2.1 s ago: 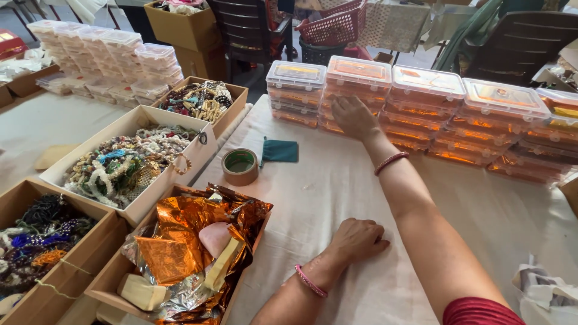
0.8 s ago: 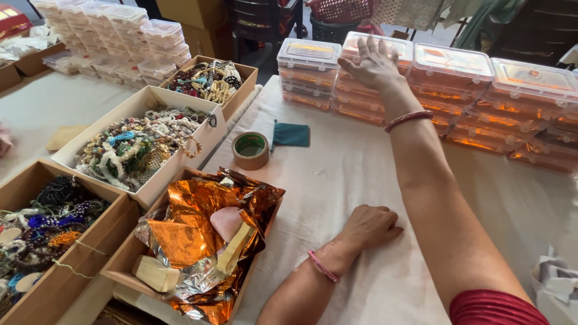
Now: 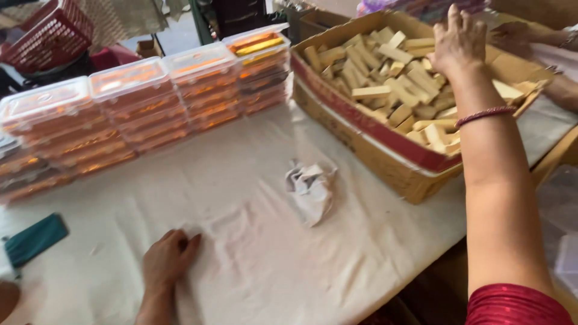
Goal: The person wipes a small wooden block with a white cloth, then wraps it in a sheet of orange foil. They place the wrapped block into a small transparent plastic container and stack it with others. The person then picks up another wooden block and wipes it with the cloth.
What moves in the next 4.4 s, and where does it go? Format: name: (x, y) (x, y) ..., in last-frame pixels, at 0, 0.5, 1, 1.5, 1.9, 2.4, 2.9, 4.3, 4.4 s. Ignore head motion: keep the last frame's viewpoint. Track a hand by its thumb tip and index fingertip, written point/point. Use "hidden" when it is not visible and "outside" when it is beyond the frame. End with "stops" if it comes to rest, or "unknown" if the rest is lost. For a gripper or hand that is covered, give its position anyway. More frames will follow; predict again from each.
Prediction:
white cloth: (310, 190) (310, 190) (310, 190) (310, 190) (310, 190) (310, 190) (300, 188) (270, 191) (283, 192)
small wooden block: hidden hidden hidden hidden (526, 119) (260, 216) hidden hidden (288, 208)
small wooden block: hidden hidden hidden hidden (522, 67) (259, 216) (264, 193) (269, 195) (269, 195)
left hand: (197, 238)/(185, 247) (204, 245)/(189, 252) (216, 232)/(202, 237) (226, 226)/(213, 233) (233, 217)/(220, 221) (243, 196)/(245, 185) (266, 187)/(264, 184) (270, 188)/(283, 184) (281, 190)/(290, 191)
right hand: (423, 53)/(434, 23) (425, 128)/(434, 106) (467, 149)/(456, 115) (489, 151)/(491, 138) (502, 100)/(510, 93) (277, 218)/(262, 189) (312, 181)/(311, 170) (268, 202)/(270, 189) (288, 182)/(288, 178)

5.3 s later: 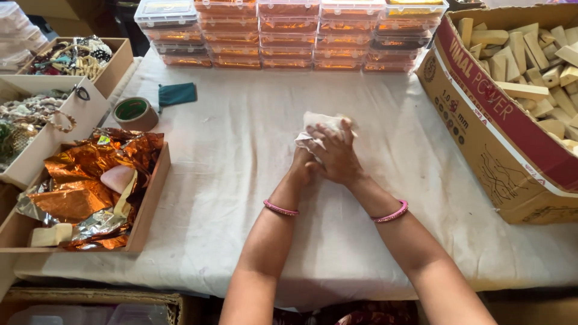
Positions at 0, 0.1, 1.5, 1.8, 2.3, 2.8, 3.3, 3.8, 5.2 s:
white cloth: (321, 127) (339, 130) (320, 118) (338, 125) (334, 127) (334, 118) (343, 136) (347, 138) (312, 131)
small wooden block: (326, 156) (326, 155) (322, 145) (327, 151) (320, 157) (320, 149) (325, 153) (327, 154) (315, 122)
left hand: (321, 133)/(328, 128) (329, 138)/(335, 136) (326, 127)/(330, 120) (330, 130)/(337, 128) (318, 138)/(326, 133) (320, 130)/(329, 126) (328, 130)/(338, 127) (331, 132)/(338, 130) (303, 124)/(315, 116)
right hand: (310, 156)/(311, 138) (336, 131)/(338, 129) (334, 136)/(332, 121) (342, 134)/(340, 118) (329, 143)/(326, 128) (326, 141)/(328, 122) (335, 137)/(337, 118) (339, 131)/(340, 115) (320, 156)/(315, 138)

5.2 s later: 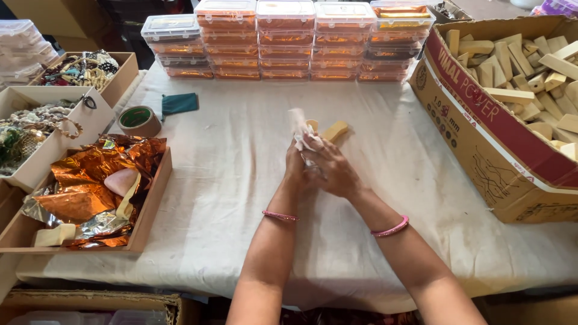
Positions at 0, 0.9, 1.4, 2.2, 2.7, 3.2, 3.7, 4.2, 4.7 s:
white cloth: (303, 137) (304, 145) (309, 147) (340, 142) (341, 157) (333, 152) (323, 130) (325, 131) (360, 137)
small wooden block: (311, 132) (311, 128) (318, 124) (326, 161) (329, 155) (321, 147) stops
small wooden block: (334, 132) (334, 132) (334, 132) (334, 132) (334, 132) (293, 132) (303, 140) (313, 150) (324, 160)
left hand: (300, 134)/(311, 126) (302, 134)/(312, 129) (299, 135)/(309, 128) (331, 146)/(337, 144) (331, 144)/(329, 140) (308, 149)/(296, 134) (318, 145)/(329, 137) (326, 140)/(331, 136) (335, 149)/(343, 146)
right hand: (315, 163)/(311, 145) (312, 159)/(310, 136) (314, 157)/(318, 133) (336, 138)/(340, 129) (338, 142)/(338, 130) (329, 164)/(326, 142) (316, 156)/(316, 135) (318, 151)/(321, 133) (384, 124)/(366, 124)

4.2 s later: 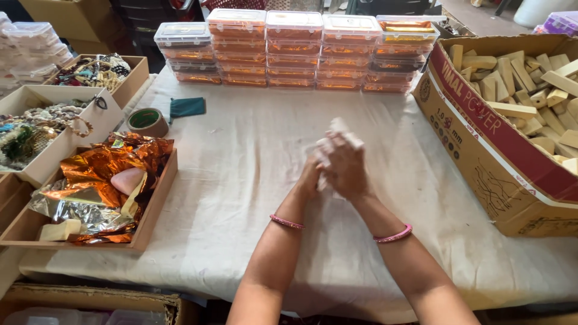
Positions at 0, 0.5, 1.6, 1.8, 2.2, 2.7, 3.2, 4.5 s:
white cloth: (332, 143) (366, 150) (311, 157) (346, 134) (340, 135) (333, 135) (327, 149) (328, 156)
small wooden block: (325, 160) (337, 169) (329, 146) (325, 158) (322, 164) (319, 164) (315, 165) (330, 181)
left hand: (333, 152)/(337, 148) (341, 161)/(348, 158) (323, 151)/(330, 145) (321, 147)/(326, 140) (325, 150)/(328, 142) (307, 141)/(327, 143) (298, 142)/(323, 142) outside/(450, 311)
right hand: (325, 162)/(329, 145) (390, 139)/(372, 138) (317, 175)/(308, 160) (343, 148)/(345, 136) (343, 153)/(339, 137) (335, 160)/(329, 141) (333, 169)/(324, 155) (325, 163)/(327, 148)

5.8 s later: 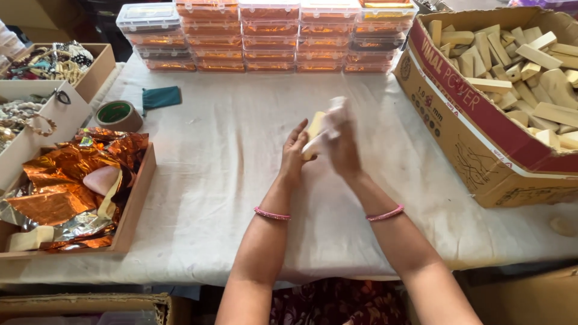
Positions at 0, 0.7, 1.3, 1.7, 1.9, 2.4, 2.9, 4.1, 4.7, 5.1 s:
white cloth: (331, 122) (302, 142) (312, 129) (330, 139) (319, 153) (343, 116) (328, 123) (338, 142) (326, 133) (327, 139)
small wooden block: (325, 133) (325, 133) (314, 135) (310, 135) (303, 127) (326, 161) (323, 168) (319, 153) (310, 152) (314, 147)
small wooden block: (313, 134) (308, 124) (306, 161) (291, 138) (293, 137) (320, 154) (315, 165) (314, 144) (305, 144) (314, 135)
left hand: (306, 132)/(312, 124) (297, 132)/(306, 126) (305, 133)/(313, 128) (283, 129)/(295, 125) (279, 130)/(294, 122) (318, 141)/(329, 140) (320, 143)/(331, 145) (317, 171)/(299, 124) (315, 163)/(297, 119) (312, 155)/(308, 140)
right hand: (327, 133)/(328, 118) (305, 155)/(303, 137) (309, 151)/(305, 133) (323, 141)/(331, 131) (315, 139)/(313, 134) (334, 128)/(344, 103) (324, 137)/(321, 122) (335, 137)/(336, 131) (323, 140)/(323, 135) (323, 141)/(326, 128)

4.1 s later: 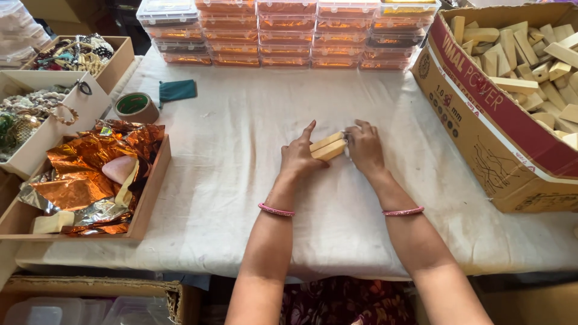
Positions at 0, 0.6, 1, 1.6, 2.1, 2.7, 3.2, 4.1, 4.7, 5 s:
white cloth: (350, 140) (338, 130) (339, 137) (303, 129) (368, 114) (329, 118) (345, 109) (341, 131) (335, 123) (348, 117)
small wooden block: (331, 151) (321, 149) (325, 144) (314, 119) (326, 137) (322, 148) (328, 146) (332, 140) (340, 156) (340, 156)
small wooden block: (326, 141) (318, 141) (326, 132) (299, 131) (299, 131) (299, 131) (299, 131) (311, 127) (309, 128) hidden
left hand: (328, 169)/(311, 121) (326, 160)/(309, 116) (322, 152)/(319, 137) (306, 131)/(316, 121) (326, 137)/(327, 124) (314, 136)/(323, 127) (326, 135)/(326, 124) (314, 143)/(301, 121) (307, 133)/(300, 130) (327, 138)/(329, 134)
right hand: (347, 135)/(348, 129) (334, 137)/(335, 133) (334, 138)/(338, 126) (311, 152)/(313, 125) (368, 122)/(369, 112) (337, 135)/(327, 122) (336, 131)/(344, 108) (330, 148)/(336, 131) (332, 129)/(336, 124) (327, 141)/(333, 123)

